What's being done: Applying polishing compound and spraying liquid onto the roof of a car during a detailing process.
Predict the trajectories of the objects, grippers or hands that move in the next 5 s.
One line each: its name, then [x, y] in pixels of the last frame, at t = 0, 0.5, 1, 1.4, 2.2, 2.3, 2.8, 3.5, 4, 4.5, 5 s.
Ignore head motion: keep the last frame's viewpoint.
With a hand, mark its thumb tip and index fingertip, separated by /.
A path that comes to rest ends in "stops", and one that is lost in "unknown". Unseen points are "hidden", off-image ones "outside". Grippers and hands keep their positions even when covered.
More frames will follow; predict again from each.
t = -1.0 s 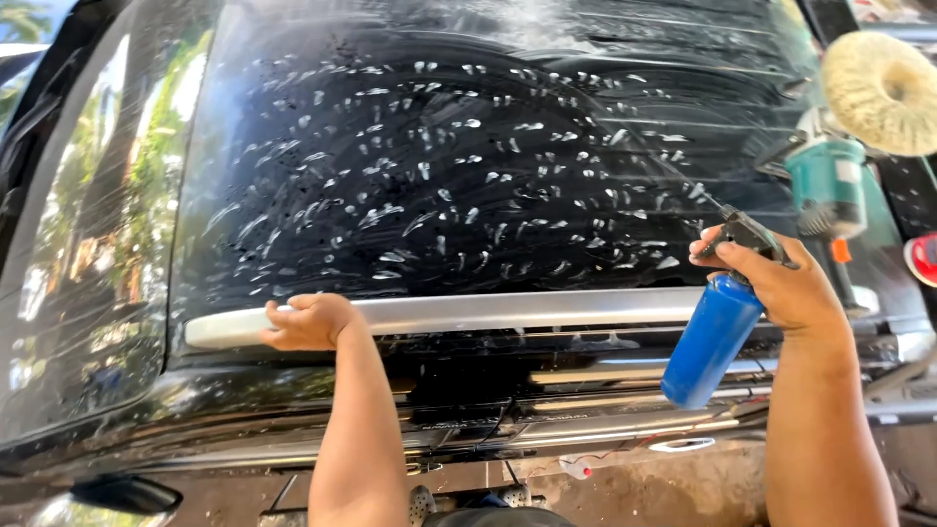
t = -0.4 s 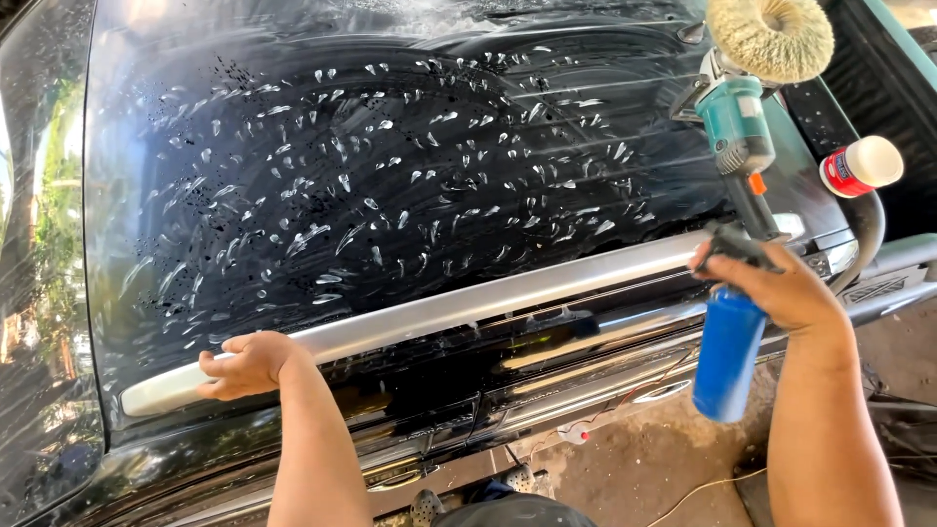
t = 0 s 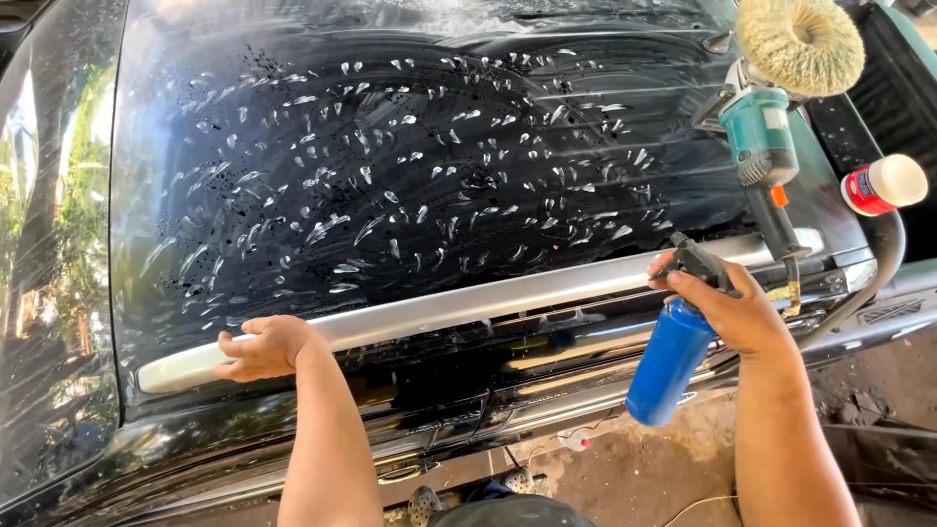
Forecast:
blue spray bottle with black trigger: [676, 340] [620, 375] [693, 375] [679, 331] [459, 379] [430, 390] [381, 401] [414, 349] [646, 465] [864, 380] [858, 208]
left hand: [242, 329]/[222, 337] [245, 322]/[225, 331] [246, 322]/[225, 331] [251, 322]/[231, 331] [266, 313]/[239, 326] [268, 312]/[243, 325] [279, 308]/[272, 311] [287, 305]/[281, 308] [262, 318]/[245, 328] [571, 273]/[545, 261] [559, 285]/[535, 265]
right hand: [672, 279]/[657, 270] [572, 335]/[557, 326] [659, 307]/[648, 300] [670, 262]/[659, 257] [419, 322]/[409, 321] [390, 328]/[377, 322] [315, 367]/[313, 358] [378, 267]/[368, 259] [616, 402]/[600, 384] [905, 343]/[892, 317] [911, 168]/outside

